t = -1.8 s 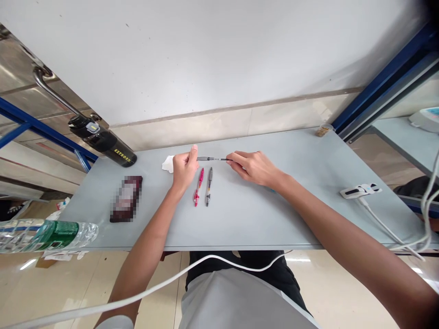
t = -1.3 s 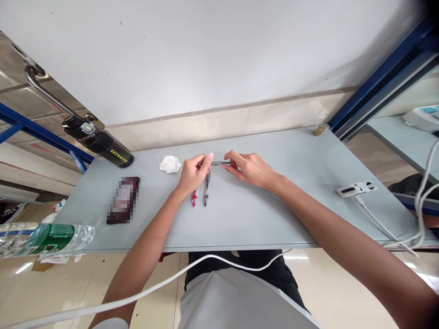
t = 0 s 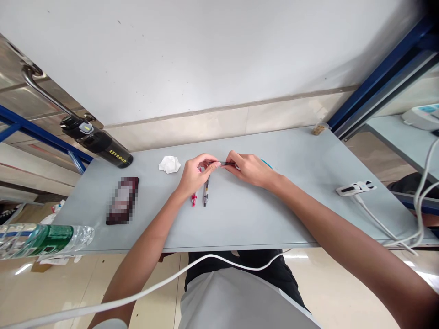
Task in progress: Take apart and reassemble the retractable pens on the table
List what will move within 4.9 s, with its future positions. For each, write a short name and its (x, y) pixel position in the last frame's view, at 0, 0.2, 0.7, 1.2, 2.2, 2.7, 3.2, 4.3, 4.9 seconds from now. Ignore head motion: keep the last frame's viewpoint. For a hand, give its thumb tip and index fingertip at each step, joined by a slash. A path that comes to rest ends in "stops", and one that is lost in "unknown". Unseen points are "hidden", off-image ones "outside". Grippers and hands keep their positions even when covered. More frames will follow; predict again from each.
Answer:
black retractable pen: (226, 164) (226, 164) (225, 164) (225, 161) (226, 158) (245, 146) (267, 150) (220, 192) (217, 190)
red retractable pen: (194, 197) (194, 197) (194, 197) (194, 197) (194, 197) (194, 197) (194, 197) (203, 194) (202, 190)
left hand: (221, 164)/(219, 163) (222, 166)/(219, 159) (220, 164)/(220, 163) (218, 162)/(217, 160) (213, 158)/(213, 155) (211, 153)/(209, 161) (197, 146)/(189, 170) (207, 174)/(200, 177) (212, 172)/(201, 176)
right hand: (225, 167)/(229, 166) (225, 166)/(230, 165) (224, 167)/(229, 165) (224, 165)/(229, 163) (226, 157)/(229, 164) (258, 119)/(258, 135) (279, 121)/(280, 140) (220, 195)/(217, 188) (222, 178)/(216, 175)

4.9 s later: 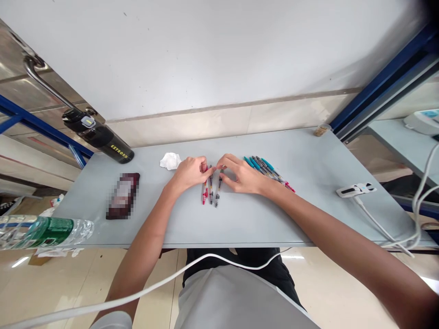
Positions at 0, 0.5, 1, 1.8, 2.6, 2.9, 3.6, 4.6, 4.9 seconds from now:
teal pen with red refill: (254, 165) (254, 165) (258, 171) (242, 162) (225, 163) (229, 157) (229, 162) (228, 160) (220, 154)
left hand: (214, 170)/(203, 173) (215, 171)/(203, 174) (216, 170)/(203, 174) (215, 157)/(205, 164) (212, 153)/(199, 169) (219, 158)/(215, 158) (214, 156)/(206, 170) (215, 156)/(208, 169) (201, 144)/(194, 167)
right hand: (224, 176)/(218, 172) (222, 178)/(214, 176) (250, 164)/(254, 161) (239, 158)/(243, 158) (224, 167)/(228, 168) (228, 161)/(232, 163) (228, 164)/(228, 165) (230, 163)/(225, 162) (234, 158)/(227, 158)

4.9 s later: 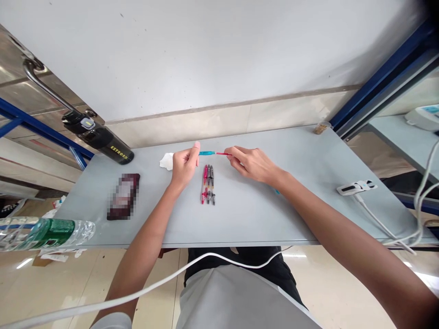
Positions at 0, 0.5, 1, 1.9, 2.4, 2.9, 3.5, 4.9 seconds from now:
teal pen with red refill: (217, 154) (213, 152) (216, 155) (224, 159) (226, 157) (226, 157) (226, 156) (268, 147)
left hand: (199, 143)/(193, 167) (193, 140)/(187, 165) (200, 143)/(195, 165) (220, 161)/(220, 158) (220, 160)/(217, 153) (218, 157)/(217, 155) (218, 157)/(216, 153) (215, 152)/(216, 158)
right hand: (233, 157)/(226, 157) (235, 156)/(226, 155) (233, 158)/(225, 156) (227, 162)/(227, 161) (228, 160)/(228, 159) (229, 159)/(228, 158) (229, 159)/(228, 159) (278, 119)/(282, 137)

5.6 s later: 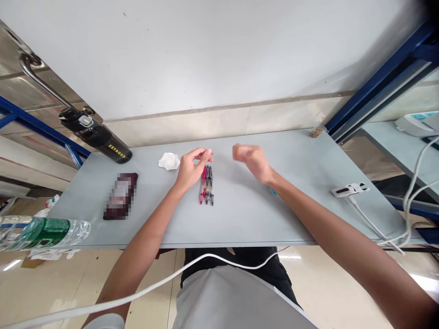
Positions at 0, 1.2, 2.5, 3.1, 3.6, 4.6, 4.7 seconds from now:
teal pen with black refill: hidden (264, 177) (244, 146) (234, 167) (232, 163) stops
left hand: (212, 151)/(213, 156) (214, 174)/(219, 173) (225, 174)/(216, 181) (219, 165)/(219, 169) (222, 166)/(216, 170) (219, 164)/(215, 168) (218, 161)/(210, 172)
right hand: (242, 150)/(248, 160) (254, 169)/(264, 168) (237, 145)/(239, 146) (226, 171)/(229, 170) (230, 168)/(229, 164) stops

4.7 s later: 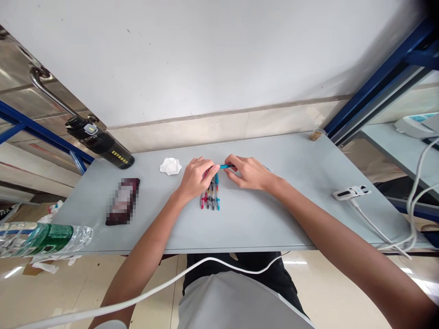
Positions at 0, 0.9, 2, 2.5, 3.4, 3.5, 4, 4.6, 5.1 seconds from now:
teal pen with black refill: (232, 167) (215, 157) (227, 165) stops
left hand: (218, 166)/(211, 176) (194, 146)/(187, 171) (221, 168)/(223, 164) (222, 167)/(220, 156) (221, 165)/(219, 161) (220, 164)/(218, 159) (219, 163)/(218, 164) stops
right hand: (228, 171)/(228, 168) (230, 161)/(226, 160) (226, 168)/(230, 166) (228, 168)/(231, 167) (228, 167)/(231, 167) (228, 167)/(231, 166) (227, 166)/(231, 167) stops

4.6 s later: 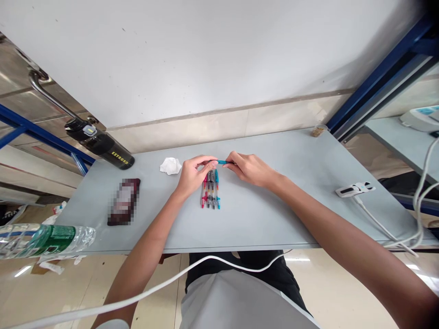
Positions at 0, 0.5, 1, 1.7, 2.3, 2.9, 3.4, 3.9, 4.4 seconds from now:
teal pen with black refill: (227, 163) (226, 163) (229, 146) (264, 153) (254, 146) (225, 191) (225, 188) (221, 188) (222, 187)
left hand: (218, 162)/(218, 161) (216, 163)/(219, 161) (216, 160)/(216, 156) (217, 167)/(217, 163) (221, 174)/(221, 165) (214, 172)/(220, 167) (211, 165)/(209, 163) stops
right hand: (226, 165)/(229, 166) (224, 164)/(228, 172) (247, 129)/(244, 142) (274, 126)/(277, 141) (264, 125)/(266, 145) (225, 196)/(224, 193) (225, 182)/(223, 179) (221, 183)/(219, 181) (228, 173)/(224, 173)

